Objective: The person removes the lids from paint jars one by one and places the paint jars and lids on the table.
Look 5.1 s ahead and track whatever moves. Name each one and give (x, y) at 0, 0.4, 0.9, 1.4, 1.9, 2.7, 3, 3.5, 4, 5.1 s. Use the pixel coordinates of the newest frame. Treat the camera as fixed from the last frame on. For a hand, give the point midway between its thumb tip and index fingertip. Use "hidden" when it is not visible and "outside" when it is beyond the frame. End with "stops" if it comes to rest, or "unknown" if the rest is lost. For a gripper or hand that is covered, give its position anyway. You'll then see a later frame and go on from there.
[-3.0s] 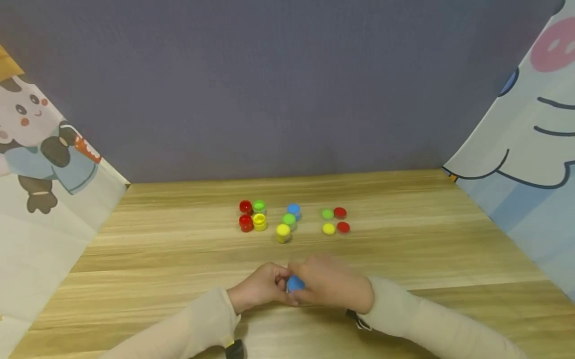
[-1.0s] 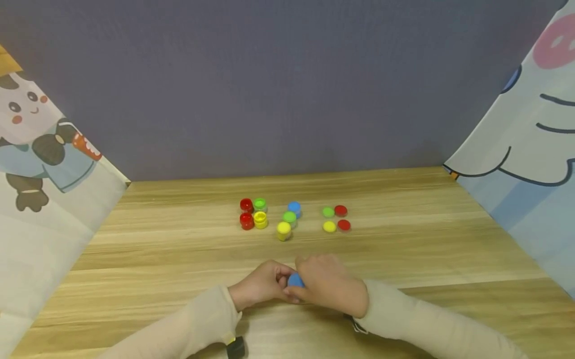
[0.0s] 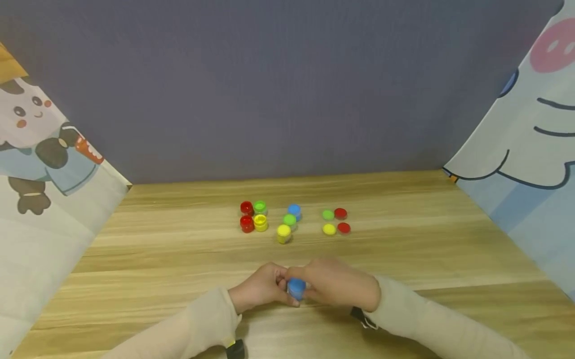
blue paint jar: (297, 294) (297, 294) (297, 294) (297, 293) (296, 293) (295, 293) (296, 293) (296, 289) (287, 280) (260, 242)
blue lid: (296, 286) (297, 283) (297, 284) (297, 285) (296, 282) (297, 284) (298, 280) (313, 266) (328, 254) (334, 246)
left hand: (302, 301) (303, 297) (303, 301) (303, 300) (304, 299) (303, 301) (302, 302) (304, 298) (294, 286) (266, 247)
right hand: (296, 291) (298, 291) (297, 291) (297, 291) (297, 289) (300, 292) (300, 287) (313, 270) (331, 258) (336, 250)

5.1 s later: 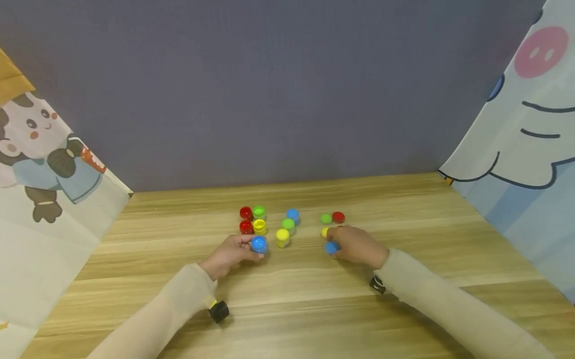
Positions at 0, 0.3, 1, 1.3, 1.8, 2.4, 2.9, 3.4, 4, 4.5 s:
yellow paint jar: (283, 240) (283, 240) (283, 240) (282, 240) (281, 240) (293, 261) (297, 291) stops
yellow lid: (283, 234) (283, 234) (283, 234) (282, 234) (281, 234) (294, 254) (297, 285) (298, 287) stops
left hand: (265, 250) (265, 246) (267, 246) (267, 247) (262, 246) (266, 257) (294, 293) (306, 298) stops
right hand: (334, 252) (329, 248) (284, 239) (282, 241) (285, 240) (294, 261) (301, 292) (302, 299) stops

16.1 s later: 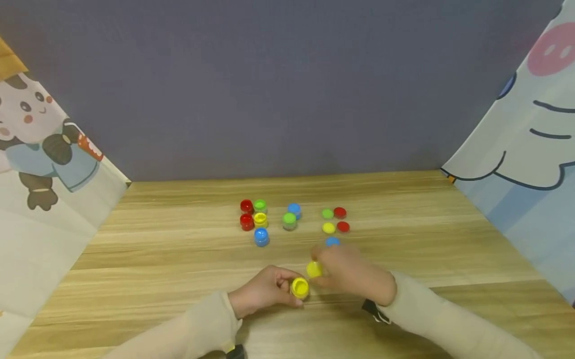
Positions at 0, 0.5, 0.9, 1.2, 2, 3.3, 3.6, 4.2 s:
yellow paint jar: (300, 289) (287, 274) (271, 266) (260, 260) (243, 241) stops
yellow lid: (314, 269) (332, 252) (347, 242) (349, 241) (348, 241) hidden hidden hidden
left hand: (308, 298) (293, 280) (278, 273) (267, 266) (248, 245) (250, 241) (245, 240) (244, 233)
right hand: (317, 275) (335, 255) (351, 248) (353, 246) (350, 247) (289, 223) (288, 222) (294, 231)

